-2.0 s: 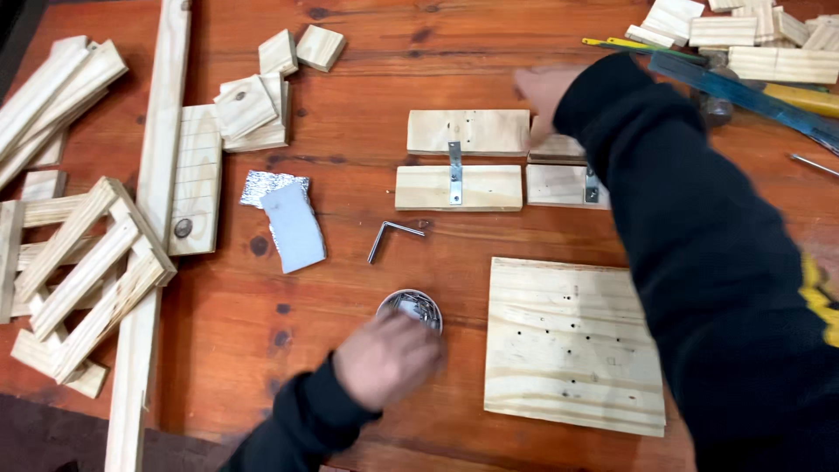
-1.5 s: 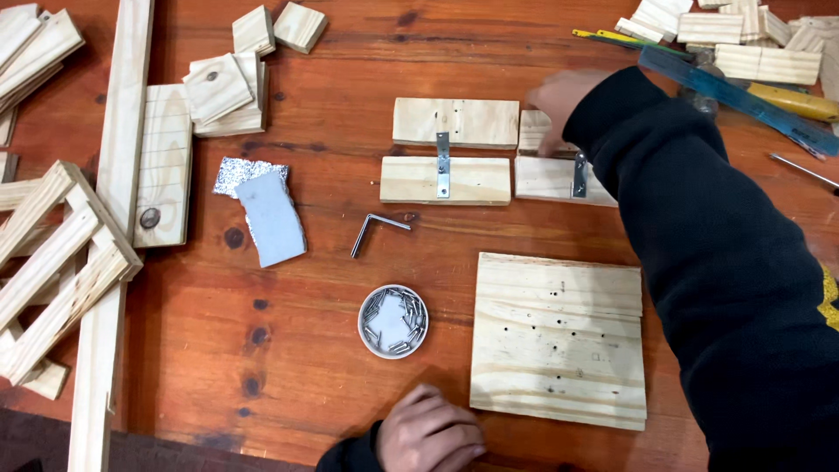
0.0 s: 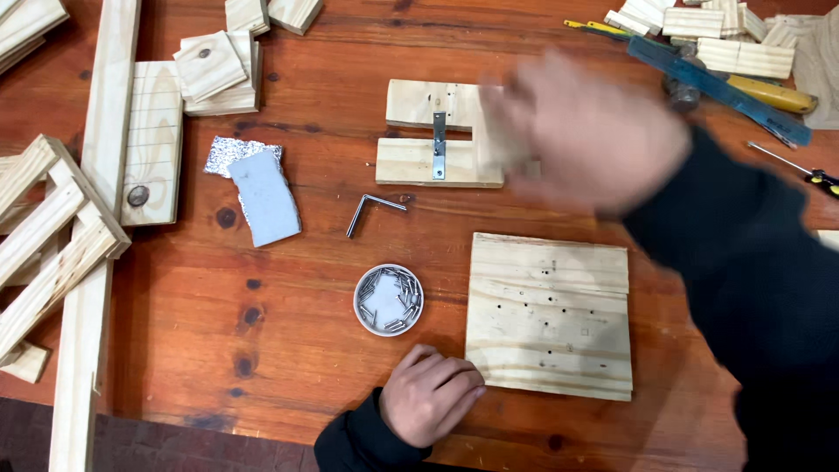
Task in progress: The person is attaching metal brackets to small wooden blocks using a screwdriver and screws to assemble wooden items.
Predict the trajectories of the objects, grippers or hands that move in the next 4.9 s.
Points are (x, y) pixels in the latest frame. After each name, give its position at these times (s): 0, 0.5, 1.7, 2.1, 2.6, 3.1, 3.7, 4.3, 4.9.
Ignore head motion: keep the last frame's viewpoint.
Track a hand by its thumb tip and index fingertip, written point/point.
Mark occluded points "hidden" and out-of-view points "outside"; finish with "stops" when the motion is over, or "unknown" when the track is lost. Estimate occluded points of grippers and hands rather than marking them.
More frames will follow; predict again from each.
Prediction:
small rectangular pine block: (505, 138) (553, 316) (560, 312) stops
metal L-bracket: (367, 198) (367, 198) (403, 206) (555, 288) (560, 296) (550, 299) (548, 301) (550, 278) (559, 261)
left hand: (484, 382)/(479, 382) (484, 387)/(477, 384) (384, 222)/(366, 196) (543, 301)/(545, 292) (553, 332)/(558, 319) (546, 338)/(545, 320) (545, 343)/(545, 323) (534, 336)/(528, 326) (514, 469)/(510, 459)
right hand: (516, 174)/(496, 93) (495, 327)/(478, 245) (399, 202)/(394, 192) (559, 276)/(552, 262) (563, 281)/(563, 274) (552, 284)/(553, 277) (552, 286)/(554, 279) (537, 303)/(545, 297) (370, 277)/(384, 290)

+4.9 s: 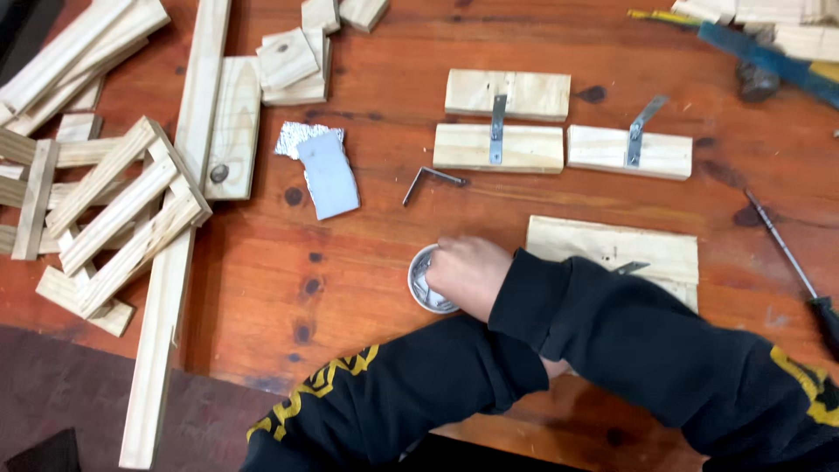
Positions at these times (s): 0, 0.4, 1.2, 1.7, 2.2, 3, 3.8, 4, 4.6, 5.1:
metal L-bracket: (627, 269) (629, 274) (632, 303) (631, 302) (626, 308) (619, 307) stops
green and black screwdriver: (811, 294) (811, 294) (811, 294) (811, 294) (811, 294) outside (770, 294) (768, 294) (747, 293) (752, 291)
small metal screw: hidden hidden (634, 300) (628, 298) (622, 297) (620, 306) (651, 304) stops
left hand: outside/(570, 470) (596, 390)/(600, 374) (627, 336)/(621, 333) (626, 332)/(620, 328) (619, 309)/(618, 297) (618, 310)/(616, 309) stops
right hand: (434, 273)/(446, 286) (533, 329)/(543, 329) (635, 301)/(662, 287) (631, 301)/(665, 285) (626, 305)/(649, 284) outside (822, 302)/outside (831, 300)/(833, 249) outside/(796, 249) (762, 254)/outside

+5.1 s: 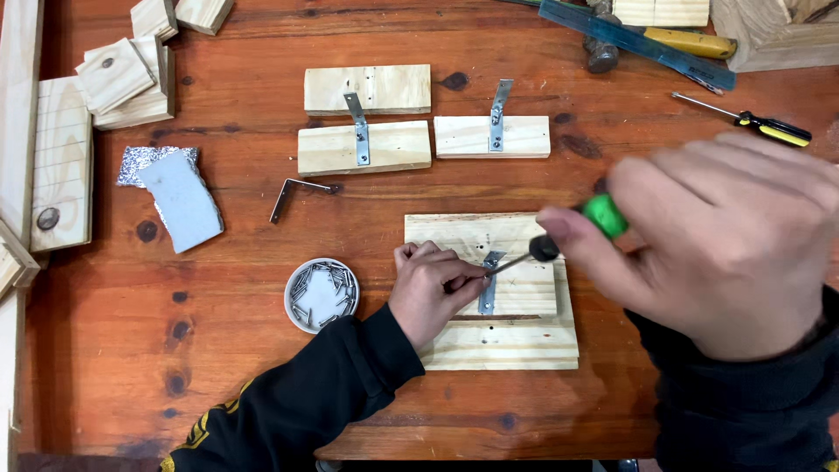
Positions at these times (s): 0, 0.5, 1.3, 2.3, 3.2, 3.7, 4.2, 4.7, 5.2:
green and black screwdriver: (544, 248) (540, 244) (531, 242) (540, 236) (533, 251) (548, 256) (519, 260) (524, 254) (506, 241)
right hand: (531, 210)/(640, 231) (557, 204)/(617, 206) (587, 217)/(546, 186) (526, 232)/(584, 186) (556, 265)/(530, 219) (545, 296)/(504, 249) (522, 275)/(581, 244) (530, 261)/(608, 265) (594, 237)/(567, 261)

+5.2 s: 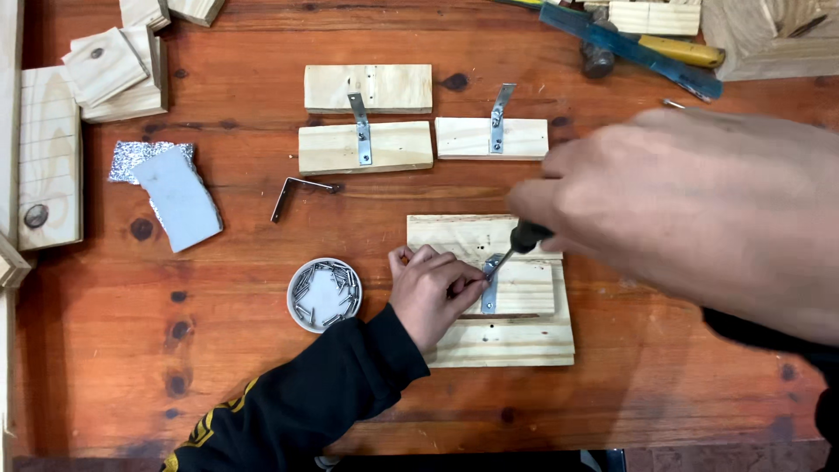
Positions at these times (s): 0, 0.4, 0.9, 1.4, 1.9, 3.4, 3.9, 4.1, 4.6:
green and black screwdriver: (523, 239) (500, 269) (523, 236) (506, 260) (556, 232) (564, 214) (534, 216) (540, 241) hidden
right hand: (604, 235)/(577, 258) (495, 243)/(576, 226) (531, 252)/(586, 241) (577, 257)/(561, 278) (507, 260)/(458, 205) (560, 177)/(551, 267) (551, 186)/(518, 278) (610, 155)/(534, 229) (571, 259)/(557, 282)

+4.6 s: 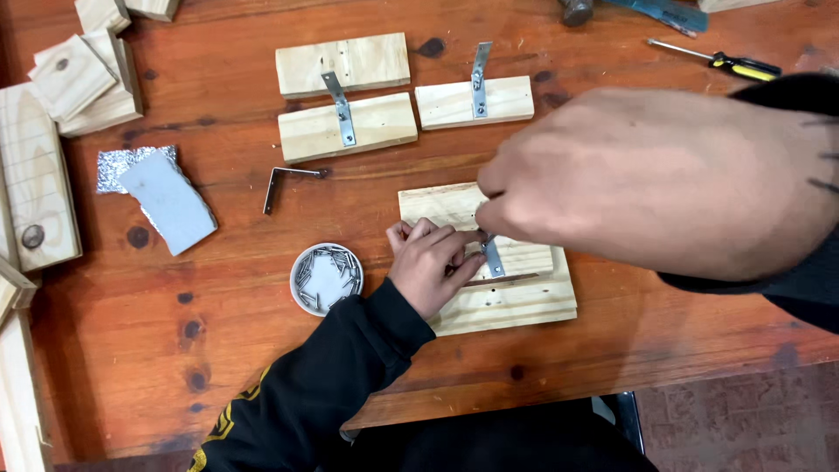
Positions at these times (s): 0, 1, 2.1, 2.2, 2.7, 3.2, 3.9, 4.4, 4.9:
green and black screwdriver: hidden hidden (701, 239) (675, 241) (627, 245) stops
left hand: (485, 257)/(484, 241) (481, 257)/(480, 243) (483, 251)/(479, 246) (483, 253)/(481, 248) (483, 303)/(469, 239) (491, 267)/(485, 237) (477, 269)/(479, 239) (480, 270)/(483, 253) (488, 272)/(486, 274)
right hand: (560, 215)/(549, 239) (561, 202)/(576, 256) (694, 247)/(691, 264) (676, 247)/(680, 254) (334, 318)/(356, 312) (293, 300)/(310, 309) (503, 273)/(493, 267) (500, 267)/(492, 268) (572, 252)/(586, 247)

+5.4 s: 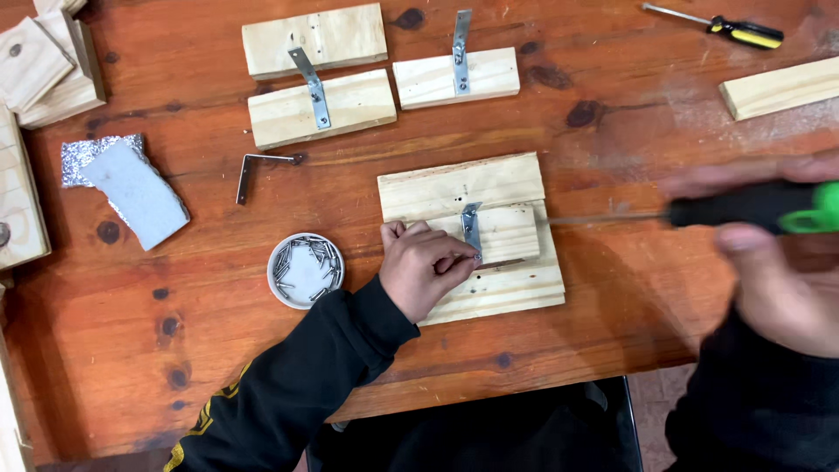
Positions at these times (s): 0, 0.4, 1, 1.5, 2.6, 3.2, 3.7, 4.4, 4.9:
green and black screwdriver: (679, 212) (502, 239) (507, 228) (521, 220) (529, 260) (486, 228) (529, 250) (544, 242) (545, 250)
left hand: (477, 261)/(476, 263) (477, 261)/(472, 261) (480, 260)/(477, 262) (479, 263)/(476, 261) (478, 264)/(478, 259) (475, 262)/(453, 272) (475, 268)/(474, 261) stops
right hand: (723, 209)/(787, 170) (495, 260)/(482, 206) (515, 248)/(494, 168) (503, 172)/(578, 188) (559, 272)/(535, 245) (562, 272)/(496, 249) (555, 268)/(538, 229) (533, 276)/(623, 222) (625, 277)/(562, 227)

